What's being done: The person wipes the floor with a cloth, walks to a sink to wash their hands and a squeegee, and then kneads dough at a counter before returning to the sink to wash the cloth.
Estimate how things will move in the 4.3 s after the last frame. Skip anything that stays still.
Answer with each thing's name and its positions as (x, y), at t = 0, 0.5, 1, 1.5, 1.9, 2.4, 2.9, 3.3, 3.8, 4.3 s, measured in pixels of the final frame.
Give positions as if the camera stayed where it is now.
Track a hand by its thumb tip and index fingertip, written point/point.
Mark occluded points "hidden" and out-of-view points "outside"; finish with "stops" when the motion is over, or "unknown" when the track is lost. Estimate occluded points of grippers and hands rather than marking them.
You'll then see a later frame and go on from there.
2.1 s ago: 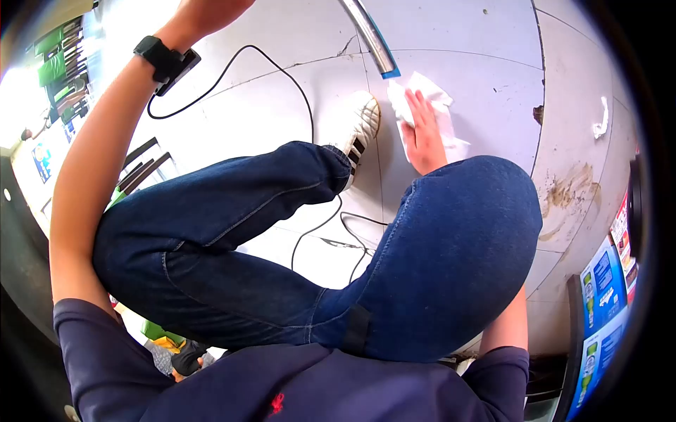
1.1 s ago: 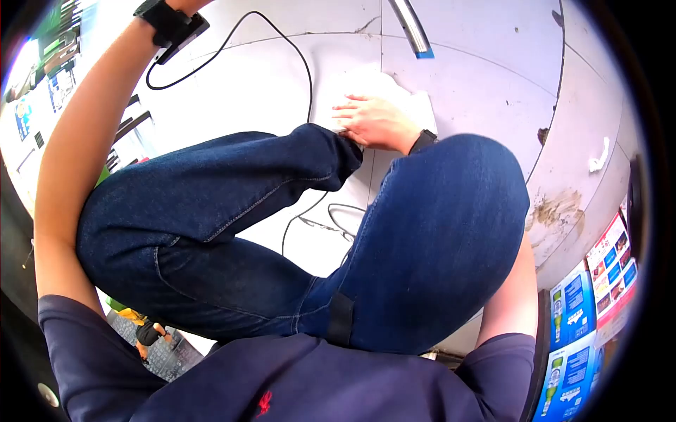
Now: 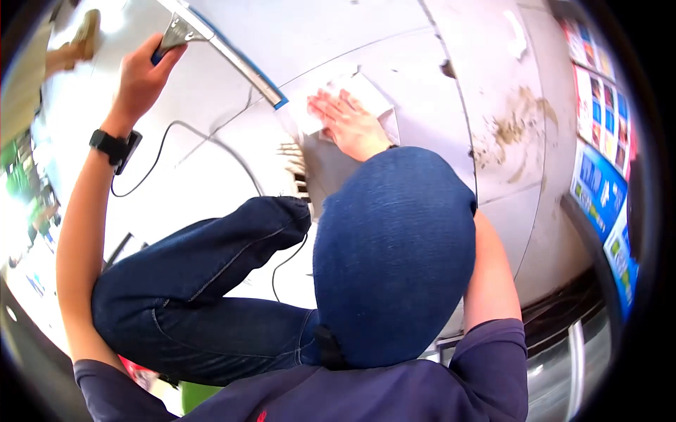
white wiping cloth: (354, 105) (479, 147) (521, 145) (495, 203) (546, 171) (506, 112) (514, 157) (465, 86) (535, 189) (505, 33)
blue-handled metal squeegee: (188, 27) (437, 4) (462, 24) (457, 26) (441, 19) (452, 21) (426, 14) (421, 12) (391, 7) (324, 0)
left hand: (183, 47)/(176, 47) (423, 8)/outside (452, 25)/(437, 6) (447, 29)/(434, 10) (430, 22)/(417, 6) (441, 24)/(426, 7) (417, 20)/(398, 4) (408, 18)/(390, 3) (379, 15)/(359, 0) (308, 14)/(285, 7)
right hand: (327, 135)/(315, 106) (469, 147)/(494, 134) (528, 137)/(544, 137) (495, 200)/(515, 197) (553, 160)/(561, 159) (520, 125)/(521, 106) (514, 157)/(527, 152) (484, 93)/(498, 78) (532, 173)/(546, 176) (519, 30)/(526, 23)

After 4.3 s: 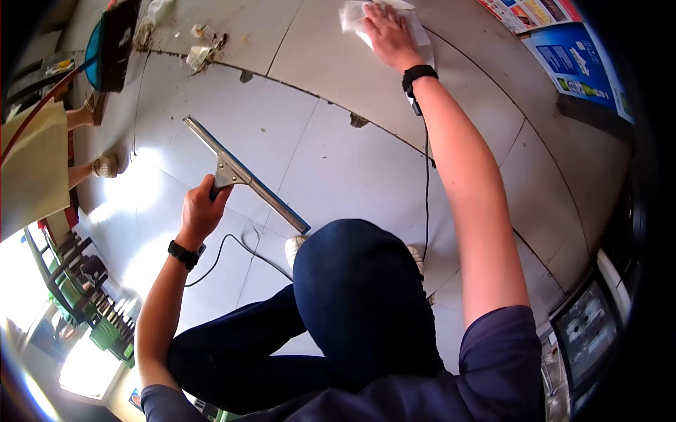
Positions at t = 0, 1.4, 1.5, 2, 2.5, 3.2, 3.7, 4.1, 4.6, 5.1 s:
white wiping cloth: (382, 25) (359, 91) (392, 105) (367, 126) (220, 52) (220, 52) (220, 52) (220, 52) hidden hidden
blue-handled metal squeegee: (231, 171) (249, 159) (249, 160) (245, 173) (221, 189) (378, 140) (284, 158) outside outside outside
left hand: (230, 187)/(218, 192) (246, 176)/(233, 180) (246, 177)/(234, 181) (242, 191)/(230, 189) (221, 201)/(214, 204) (366, 151)/(356, 136) (278, 174)/(256, 160) outside outside outside
right hand: (370, 26)/(371, 10) (372, 98)/(365, 93) (399, 91)/(387, 87) (364, 116)/(351, 112) (306, 119)/(298, 118) (419, 338)/(417, 337) (302, 391)/(298, 390) outside (177, 411)/(177, 406) outside

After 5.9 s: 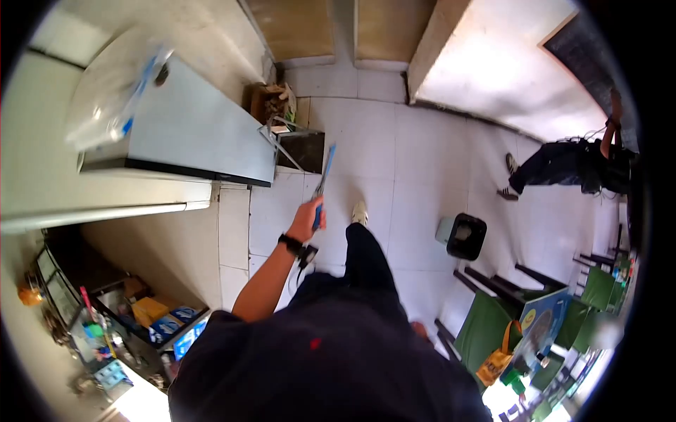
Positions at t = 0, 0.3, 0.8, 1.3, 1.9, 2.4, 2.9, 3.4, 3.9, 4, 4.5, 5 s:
blue-handled metal squeegee: (321, 188) (326, 62) outside outside outside outside outside outside outside stops
brown swinging door: (393, 30) (393, 30) (420, 9) (456, 16) hidden hidden hidden hidden hidden hidden hidden hidden
left hand: (322, 199)/(320, 209) (327, 72)/(329, 81) outside outside outside outside outside outside outside stops
right hand: (407, 324)/(409, 326) (427, 106)/(427, 112) outside outside outside outside outside outside outside outside stops

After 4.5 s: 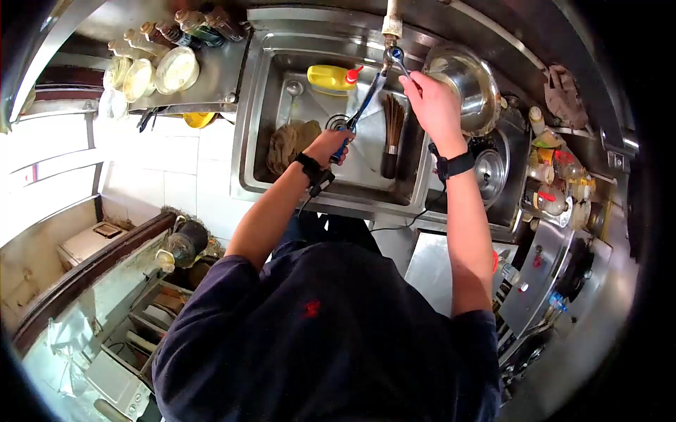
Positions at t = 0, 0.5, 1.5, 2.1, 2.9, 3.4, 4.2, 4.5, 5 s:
blue-handled metal squeegee: (357, 114) (366, 116) (317, 102) (305, 119) (358, 131) (362, 140) (372, 144) stops
yellow detergent bottle with red cap: (332, 78) (332, 78) (332, 78) (332, 78) (332, 78) (332, 78) (327, 81) (328, 88) (324, 92)
left hand: (355, 134)/(347, 144) (363, 130)/(356, 138) (322, 122)/(322, 131) (311, 138)/(311, 149) (354, 144)/(352, 149) (368, 83)/(377, 90) (352, 88)/(351, 81) (331, 111)/(332, 104) (327, 115)/(327, 102)
right hand: (404, 80)/(413, 85) (406, 82)/(414, 89) (378, 88)/(370, 88) (375, 79)/(377, 80) (359, 139)/(351, 148) (363, 145)/(361, 147) (376, 102)/(369, 102) (344, 109)/(342, 107) (347, 110)/(337, 108)

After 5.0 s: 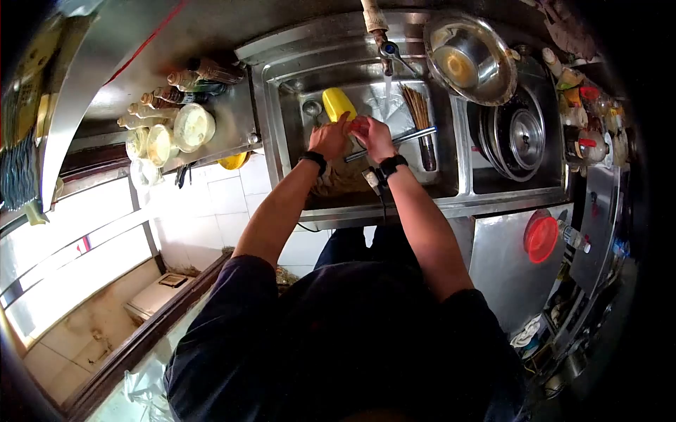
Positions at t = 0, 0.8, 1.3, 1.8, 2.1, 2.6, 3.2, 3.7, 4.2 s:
left hand: (349, 129)/(345, 115) (334, 124)/(358, 120) (336, 138)/(358, 125) (348, 132)/(370, 124) (353, 132)/(380, 122) (359, 143)/(390, 131) (363, 144)/(394, 130) (380, 123)/(402, 107) (411, 155)/(419, 130)
right hand: (368, 118)/(357, 118) (341, 150)/(351, 120) (338, 147)/(351, 116) (346, 167)/(362, 131) (358, 157)/(375, 123) (361, 152)/(376, 111) (350, 166)/(367, 121) (386, 141)/(382, 120) (404, 119)/(391, 128)

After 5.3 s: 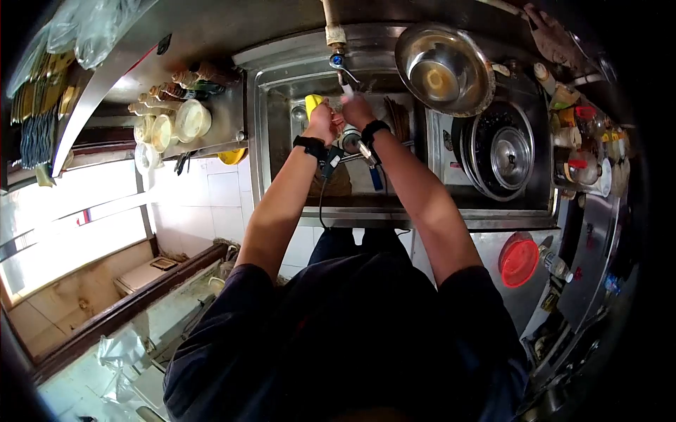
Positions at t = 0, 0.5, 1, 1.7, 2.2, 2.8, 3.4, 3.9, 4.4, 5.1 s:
left hand: (325, 98)/(334, 107) (325, 100)/(336, 106) (330, 88)/(341, 97) (362, 101)/(367, 94) (340, 89)/(350, 94) (339, 101)/(343, 102) (364, 111)/(371, 100) (363, 107)/(359, 98) (352, 88)/(363, 89) (324, 101)/(335, 102)
right hand: (342, 99)/(346, 98) (343, 105)/(347, 103) (338, 102)/(337, 98) (359, 104)/(353, 101) (347, 106)/(342, 104) (339, 101)/(337, 106) (362, 97)/(355, 97) (376, 94)/(360, 92) (378, 88)/(368, 85) (350, 86)/(346, 92)

